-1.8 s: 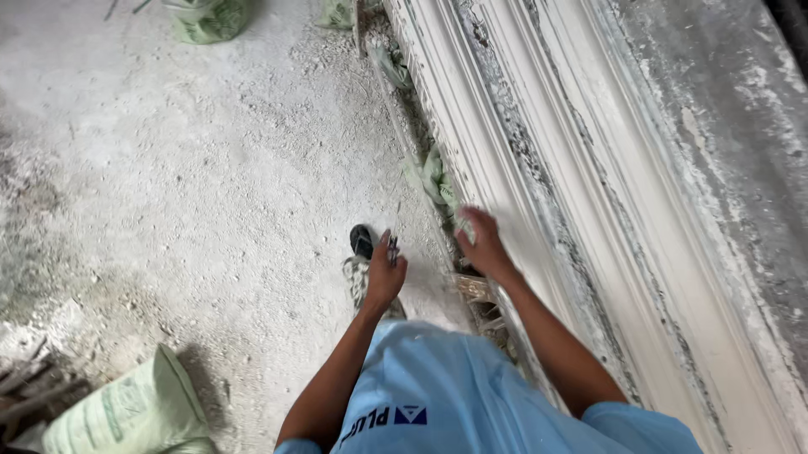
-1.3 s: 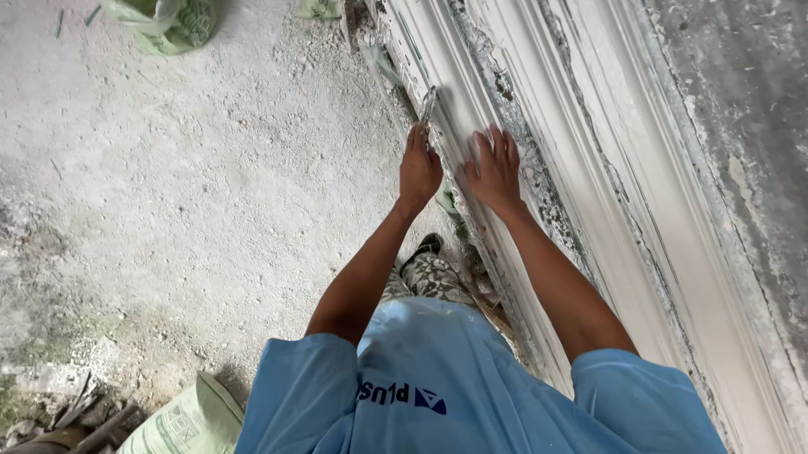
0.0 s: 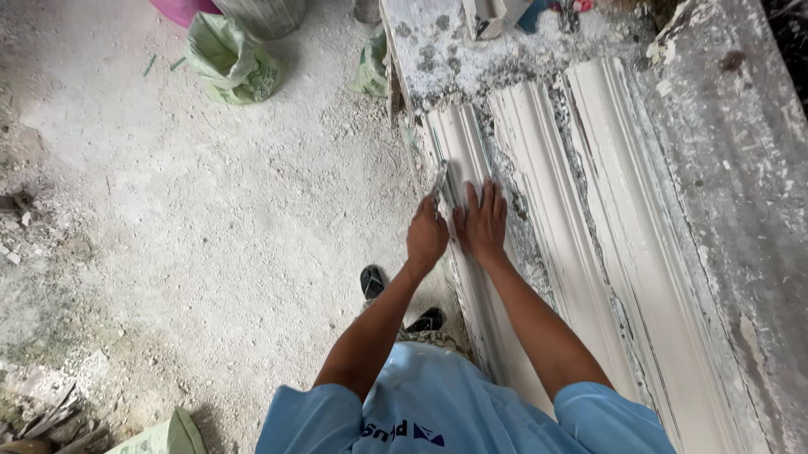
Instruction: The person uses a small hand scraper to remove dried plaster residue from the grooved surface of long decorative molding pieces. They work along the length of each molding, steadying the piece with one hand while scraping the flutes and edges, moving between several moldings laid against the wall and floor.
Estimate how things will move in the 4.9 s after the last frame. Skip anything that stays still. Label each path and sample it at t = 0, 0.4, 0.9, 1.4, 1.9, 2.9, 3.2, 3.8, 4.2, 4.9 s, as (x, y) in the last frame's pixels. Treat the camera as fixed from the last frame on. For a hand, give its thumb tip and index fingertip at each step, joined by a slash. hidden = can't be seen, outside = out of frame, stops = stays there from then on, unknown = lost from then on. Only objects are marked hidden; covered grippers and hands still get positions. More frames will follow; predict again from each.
small metal hand scraper: (438, 185) (441, 197) (431, 167) (431, 169) (434, 176) (426, 125) (429, 179) (423, 127) (429, 142) (397, 214)
left hand: (439, 215)/(434, 193) (437, 226)/(434, 199) (432, 207)/(428, 186) (430, 195)/(425, 175) (431, 193)/(426, 171) (423, 152)/(421, 126) (436, 198)/(428, 177) (427, 152)/(421, 132) (430, 174)/(426, 150) (389, 209)/(396, 215)

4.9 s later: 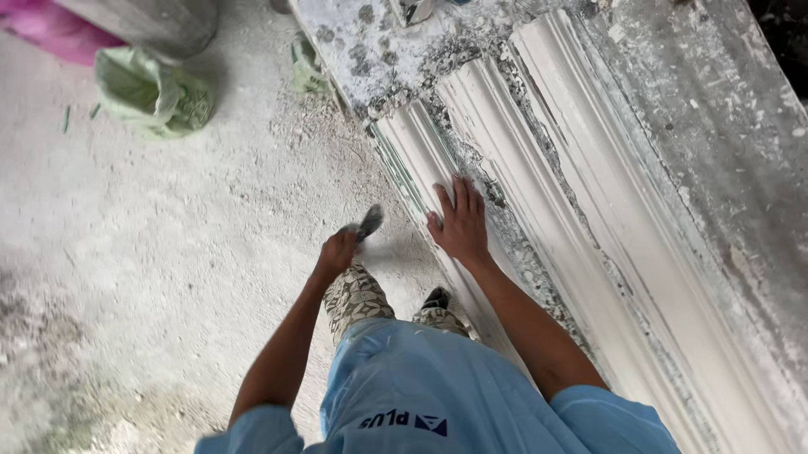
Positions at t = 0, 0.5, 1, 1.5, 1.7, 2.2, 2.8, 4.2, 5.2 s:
small metal hand scraper: (366, 226) (361, 202) (398, 181) (419, 217) (419, 220) (414, 211) (415, 227) (458, 276) (490, 337)
left hand: (357, 224)/(366, 226) (344, 210)/(349, 205) (367, 173)/(375, 182) (380, 205)/(394, 214) (386, 211)/(399, 215) (379, 201)/(393, 211) (382, 216)/(397, 221) (431, 266)/(440, 271) (468, 335)/(479, 337)
right hand: (433, 212)/(440, 184) (462, 272)/(487, 256) (475, 352)/(508, 358) (482, 348)/(514, 362) (486, 349)/(516, 364) (462, 322)/(485, 310) (465, 343)/(486, 329) (525, 432)/(560, 445) outside

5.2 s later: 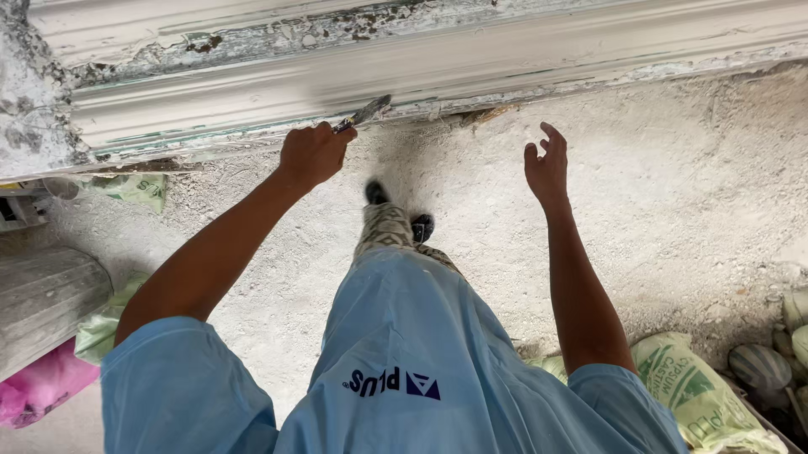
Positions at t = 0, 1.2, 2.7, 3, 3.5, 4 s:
small metal hand scraper: (362, 115) (654, 65) (807, 47) outside outside outside
left hand: (350, 138)/(361, 127) (629, 93)/(630, 89) (787, 71)/(788, 61) (801, 78)/outside (801, 82)/(807, 75) outside/(801, 104)
right hand: (528, 141)/(542, 116) (677, 121)/(678, 105) outside outside outside outside

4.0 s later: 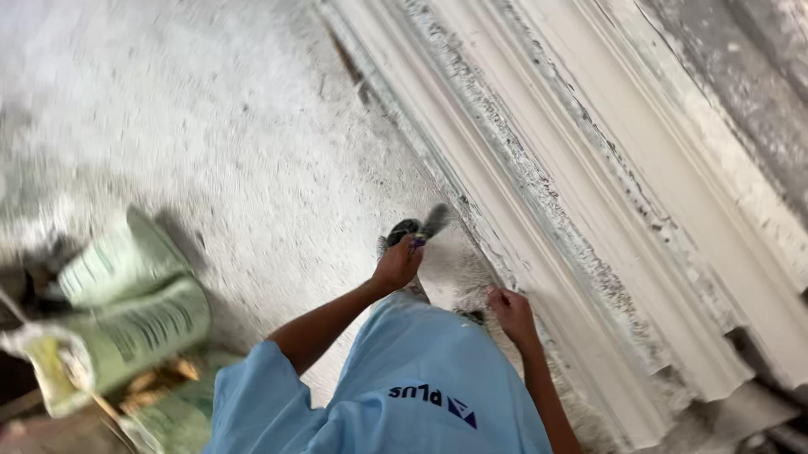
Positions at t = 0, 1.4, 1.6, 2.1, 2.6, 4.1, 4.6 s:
small metal hand scraper: (429, 227) (436, 373) (478, 375) (566, 435) (560, 426) (556, 355) (537, 319)
left hand: (427, 243)/(416, 228) (444, 391)/(439, 378) (493, 396)/(480, 375) (577, 444)/(556, 414) (571, 436)/(546, 409) (569, 383)/(547, 358) (544, 348)/(528, 324)
right hand: (488, 289)/(488, 301) (652, 399)/(636, 386) (656, 412)/(632, 396) (648, 422)/(618, 418) (650, 417)/(624, 415) (583, 390)/(585, 357) (583, 390)/(582, 356)

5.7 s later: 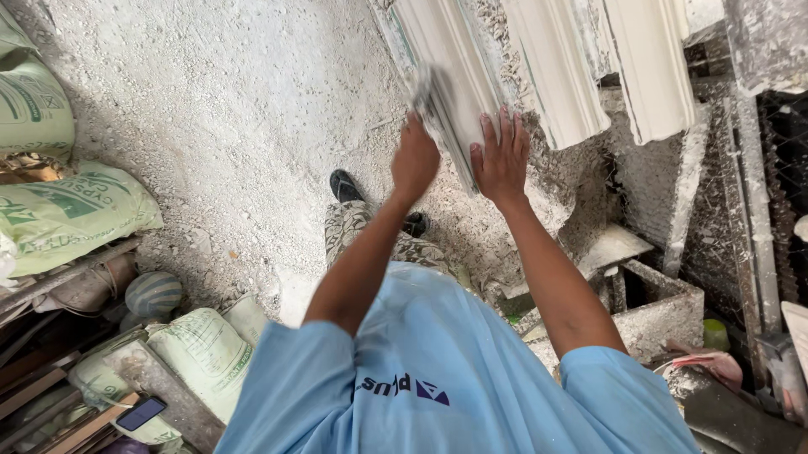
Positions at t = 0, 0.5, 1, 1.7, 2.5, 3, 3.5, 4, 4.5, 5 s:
small metal hand scraper: (420, 95) (424, 102) (403, 146) (396, 103) (384, 96) (400, 96) (413, 108) (439, 117) (436, 117) (437, 149)
left hand: (426, 136)/(411, 117) (433, 124)/(412, 99) (394, 166)/(387, 161) (389, 114)/(386, 125) (362, 116)/(371, 107) (374, 99)/(383, 84) (388, 114)/(401, 100) (413, 113)/(437, 109) (408, 116)/(428, 118) (419, 147)/(429, 153)
right hand: (471, 139)/(483, 106) (473, 133)/(484, 100) (470, 126)/(480, 92) (462, 87)/(470, 55) (467, 96)/(475, 67) (468, 98)/(476, 68) (502, 156)/(523, 134) (528, 194)/(507, 188) (513, 192)/(497, 198) (512, 184)/(492, 195)

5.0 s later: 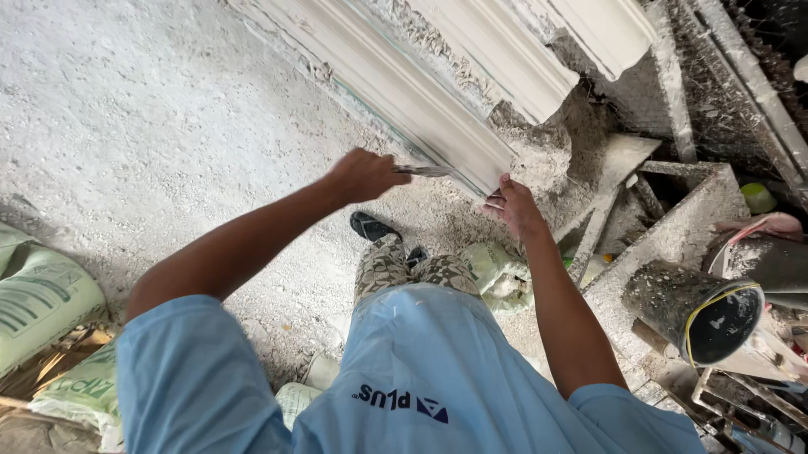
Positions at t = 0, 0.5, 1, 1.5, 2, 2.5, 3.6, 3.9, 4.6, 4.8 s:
small metal hand scraper: (419, 170) (443, 193) (414, 177) (456, 203) (455, 201) (429, 195) (437, 196) (427, 202) (339, 136) (338, 127)
left hand: (402, 177)/(413, 177) (411, 195)/(417, 189) (401, 196)/(410, 192) (424, 207)/(435, 204) (426, 205)/(437, 203) (408, 206)/(413, 201) (418, 205)/(421, 197) (401, 220)/(417, 207) (359, 159)/(330, 139) (357, 148)/(327, 128)
right hand: (502, 167)/(488, 183) (501, 166)/(485, 180) (495, 165)/(485, 176) (491, 163)/(483, 177) (492, 168)/(487, 182) (488, 168)/(483, 187) (488, 167)/(482, 188) (495, 163)/(481, 176) (511, 187)/(491, 166) (510, 169)/(489, 148)

